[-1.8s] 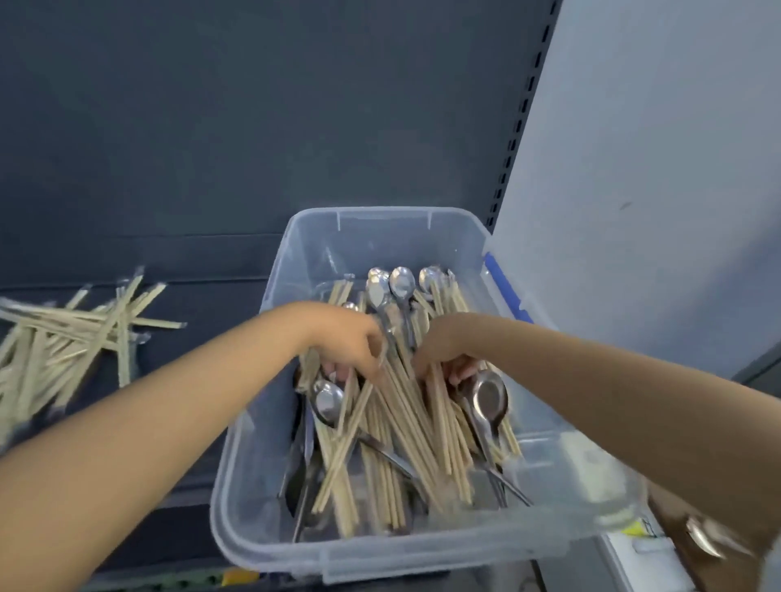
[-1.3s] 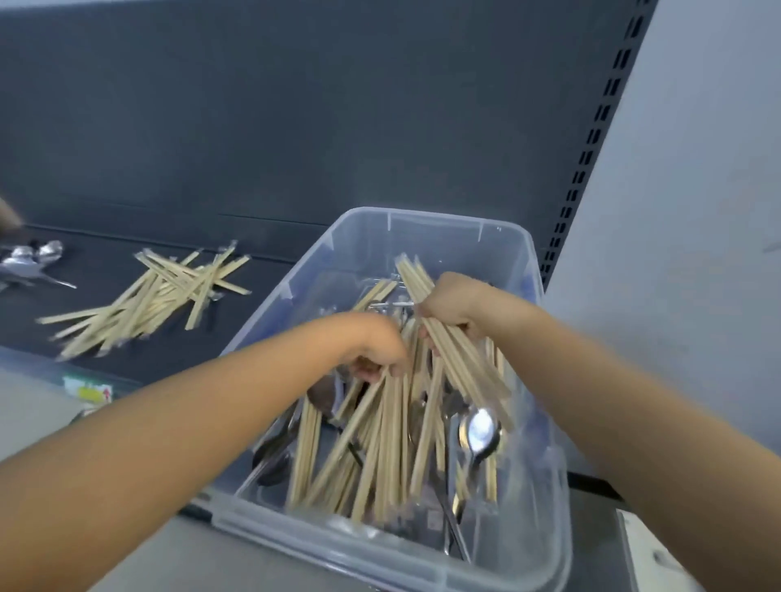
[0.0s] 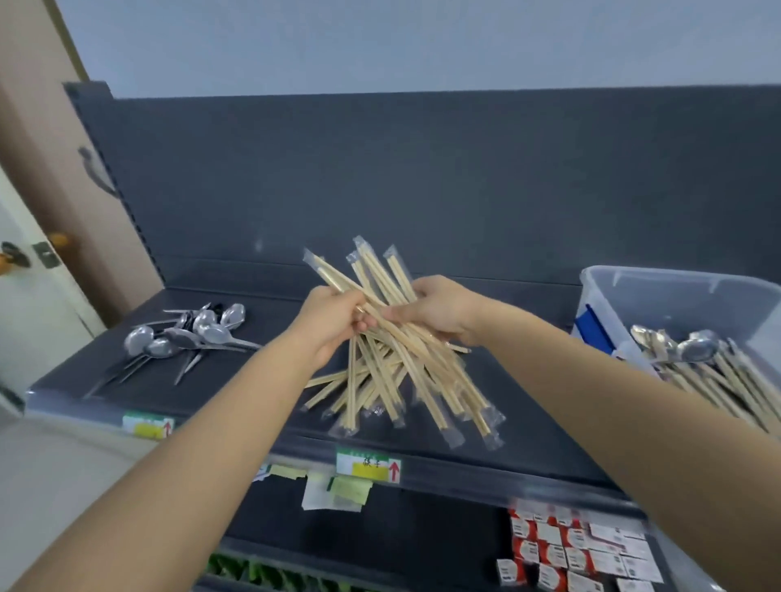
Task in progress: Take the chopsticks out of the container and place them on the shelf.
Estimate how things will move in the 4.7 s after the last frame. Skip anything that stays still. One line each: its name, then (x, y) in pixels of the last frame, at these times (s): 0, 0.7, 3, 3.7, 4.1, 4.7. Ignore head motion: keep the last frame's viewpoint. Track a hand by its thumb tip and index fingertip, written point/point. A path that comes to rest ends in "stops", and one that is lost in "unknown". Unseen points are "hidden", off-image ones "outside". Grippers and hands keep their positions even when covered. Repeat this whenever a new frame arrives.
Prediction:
bundle of wrapped chopsticks: (403, 336) (384, 369) (384, 360) stops
small bunch of metal spoons: hidden hidden (718, 374) (654, 407) (649, 403) (677, 330)
bunch of metal spoons: hidden hidden (741, 364) (722, 370) (723, 373) (751, 365)
left hand: (363, 304)/(366, 304) (405, 317)/(399, 293) (718, 334)/(724, 343) (672, 427)/(643, 394) (649, 384)/(643, 379) (644, 280)/(645, 305)
right hand: (375, 312)/(405, 313) (418, 323)/(418, 309) (733, 336)/(743, 330) (696, 347)/(676, 342) (706, 343)/(679, 336) (712, 322)/(723, 328)

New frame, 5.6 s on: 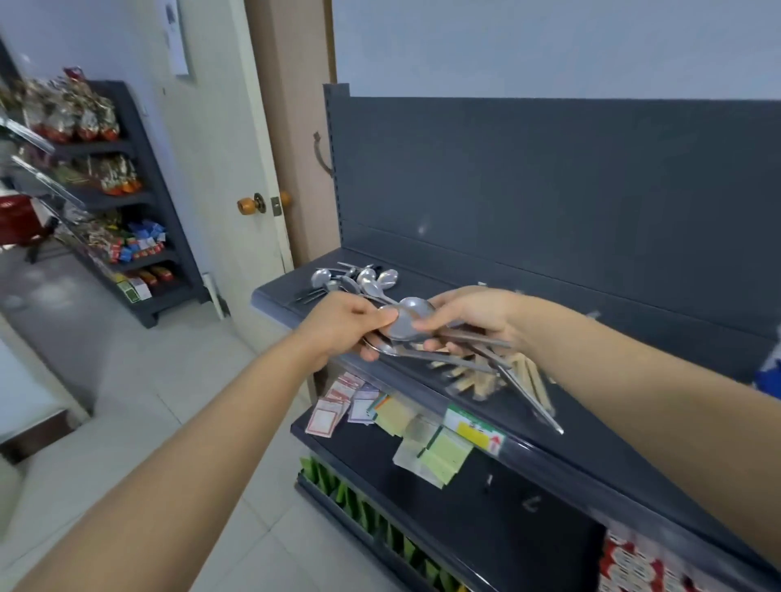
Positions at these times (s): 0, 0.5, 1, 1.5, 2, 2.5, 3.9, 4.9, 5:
small bunch of metal spoons: (409, 344) (357, 283) (363, 275) (364, 282) (342, 278) (348, 276) hidden hidden hidden
bunch of metal spoons: (476, 344) (410, 289) (392, 289) (394, 259) (372, 287) (366, 290) hidden hidden hidden
left hand: (399, 310)/(392, 330) (345, 273)/(335, 278) (367, 260)/(352, 263) (368, 260)/(370, 259) (349, 270)/(369, 252) (347, 273)/(368, 250) outside outside outside
right hand: (411, 328)/(406, 326) (391, 282)/(390, 271) (372, 265)/(382, 268) (393, 230)/(394, 241) (366, 265)/(379, 265) (376, 253)/(375, 252) outside outside outside

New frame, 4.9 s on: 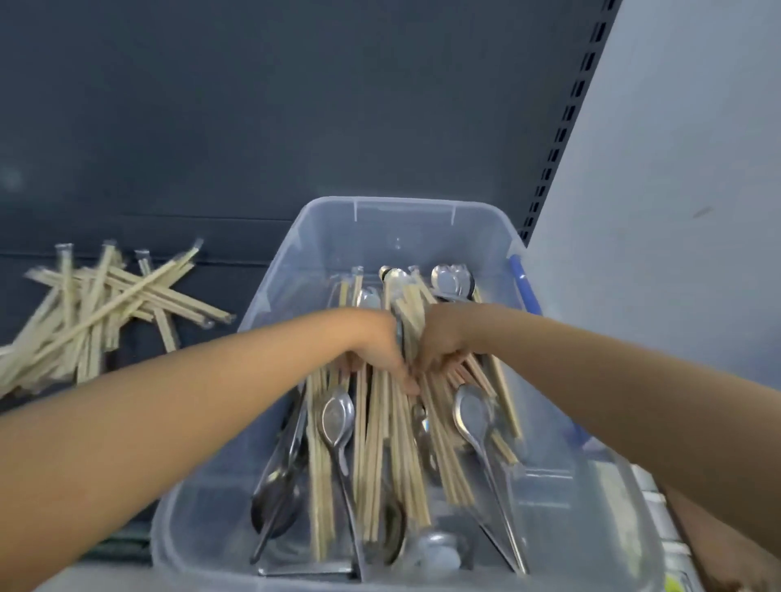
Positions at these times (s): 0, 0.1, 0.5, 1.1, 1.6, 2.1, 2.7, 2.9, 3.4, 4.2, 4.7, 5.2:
bundle of wrapped chopsticks: (427, 366) (422, 367) (414, 318) (407, 309) (408, 354) (411, 306) (163, 174) (24, 222) (84, 287) (92, 328) (98, 308) (98, 308)
left hand: (416, 391)/(389, 365) (404, 387)/(391, 367) (389, 344)/(387, 344) (389, 286)/(390, 284) (395, 361)/(386, 351) (422, 291)/(419, 275) (145, 118)/(149, 123) outside (61, 270)/(63, 237) outside/(10, 186) (76, 235)/(134, 181) (389, 387)/(392, 314)
right hand: (415, 375)/(422, 361) (411, 372)/(415, 361) (395, 283)/(404, 297) (415, 293)/(407, 304) (440, 317)/(447, 328) (417, 256)/(407, 268) (142, 121)/(125, 146) (13, 169)/(29, 193) (91, 277)/(106, 274) (64, 277)/(89, 239) (136, 259)/(182, 222) (409, 417)/(446, 368)

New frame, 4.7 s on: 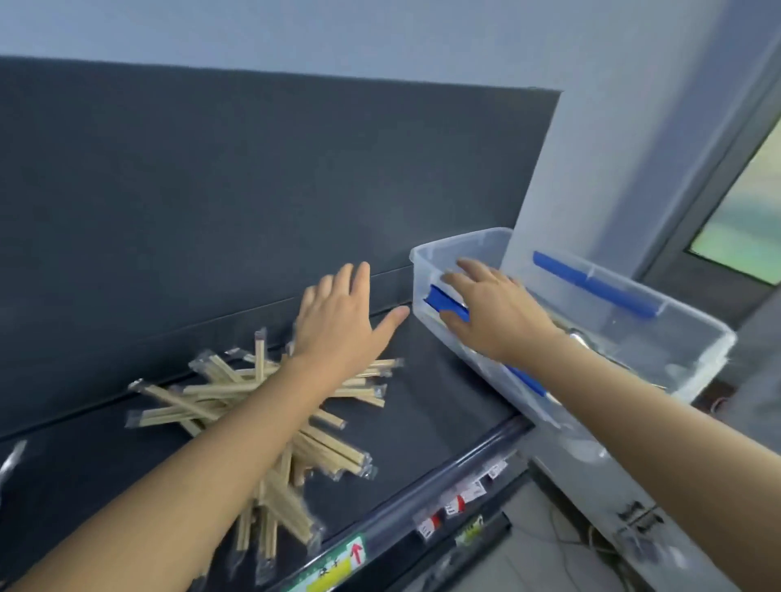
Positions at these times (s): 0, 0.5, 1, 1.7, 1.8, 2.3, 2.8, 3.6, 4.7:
small bunch of metal spoons: hidden hidden hidden (533, 273) (524, 276) (516, 322) (503, 320) (501, 268) (104, 567)
bunch of metal spoons: hidden hidden (590, 358) (489, 287) (482, 294) (496, 322) (492, 310) (490, 292) (187, 469)
left hand: (407, 304)/(361, 262) (596, 324)/(555, 293) (531, 348)/(505, 318) (500, 277)/(497, 273) (496, 282)/(486, 281) (485, 327)/(479, 315) (477, 315)/(466, 312) (457, 260)/(457, 260) outside
right hand: (442, 309)/(443, 276) (639, 320)/(623, 298) (580, 350)/(580, 337) (501, 266)/(490, 262) (499, 273)/(486, 271) (515, 298)/(512, 303) (496, 283)/(502, 294) (498, 264)/(502, 269) (185, 433)/(208, 437)

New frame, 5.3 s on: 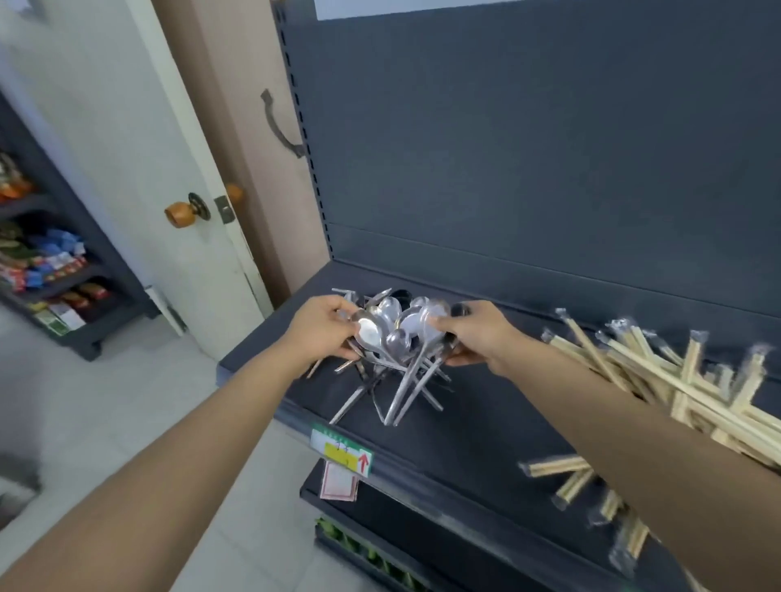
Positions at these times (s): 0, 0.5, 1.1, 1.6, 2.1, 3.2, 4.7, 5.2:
small bunch of metal spoons: (378, 342) (380, 315) (391, 327) (379, 324) stops
bunch of metal spoons: (421, 348) (405, 311) (416, 330) (402, 321) stops
left hand: (358, 327)/(360, 320) (376, 294)/(377, 281) (412, 292)/(419, 270) (753, 439)/(735, 354) unknown
right hand: (429, 319)/(436, 324) (401, 295)/(407, 296) (424, 312)/(457, 281) outside unknown

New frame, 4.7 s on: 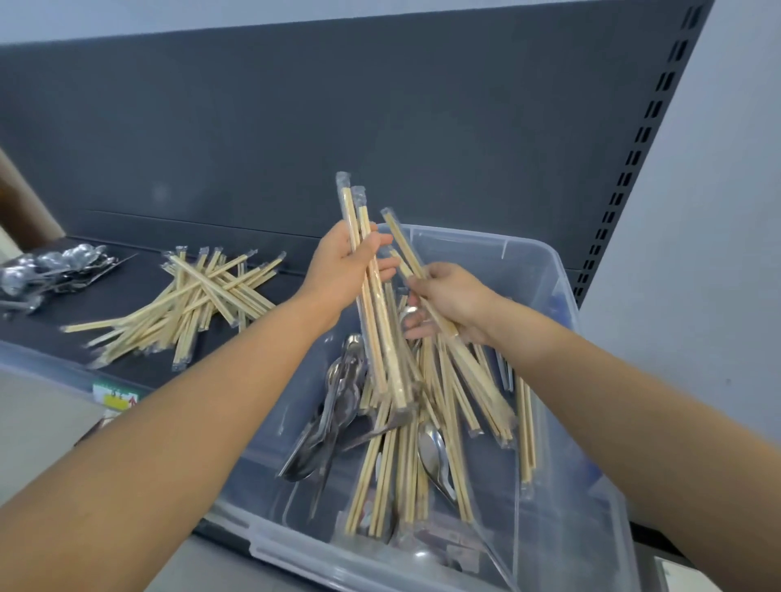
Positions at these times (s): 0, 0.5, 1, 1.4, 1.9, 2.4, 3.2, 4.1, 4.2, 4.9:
bundle of wrapped chopsticks: (403, 311) (382, 299) (71, 259) (100, 270) (180, 300) (192, 291) stops
few wrapped chopsticks: hidden hidden hidden hidden hidden hidden hidden (411, 346) (407, 349) (394, 341)
left hand: (376, 233)/(379, 230) (370, 203)/(354, 225) (116, 176)/(95, 214) (137, 213)/(133, 236) (213, 260)/(227, 247) (226, 245)/(246, 226) (400, 346)/(421, 330) (382, 337)/(393, 352) (383, 336)/(388, 349) (405, 324)/(400, 326)
right hand: (406, 279)/(405, 288) (369, 250)/(353, 269) (76, 242)/(79, 263) (114, 265)/(142, 267) (178, 275)/(229, 258) (221, 276)/(252, 245) (423, 421)/(458, 374) (441, 369)/(452, 374) (437, 379)/(443, 381) (441, 367)/(448, 367)

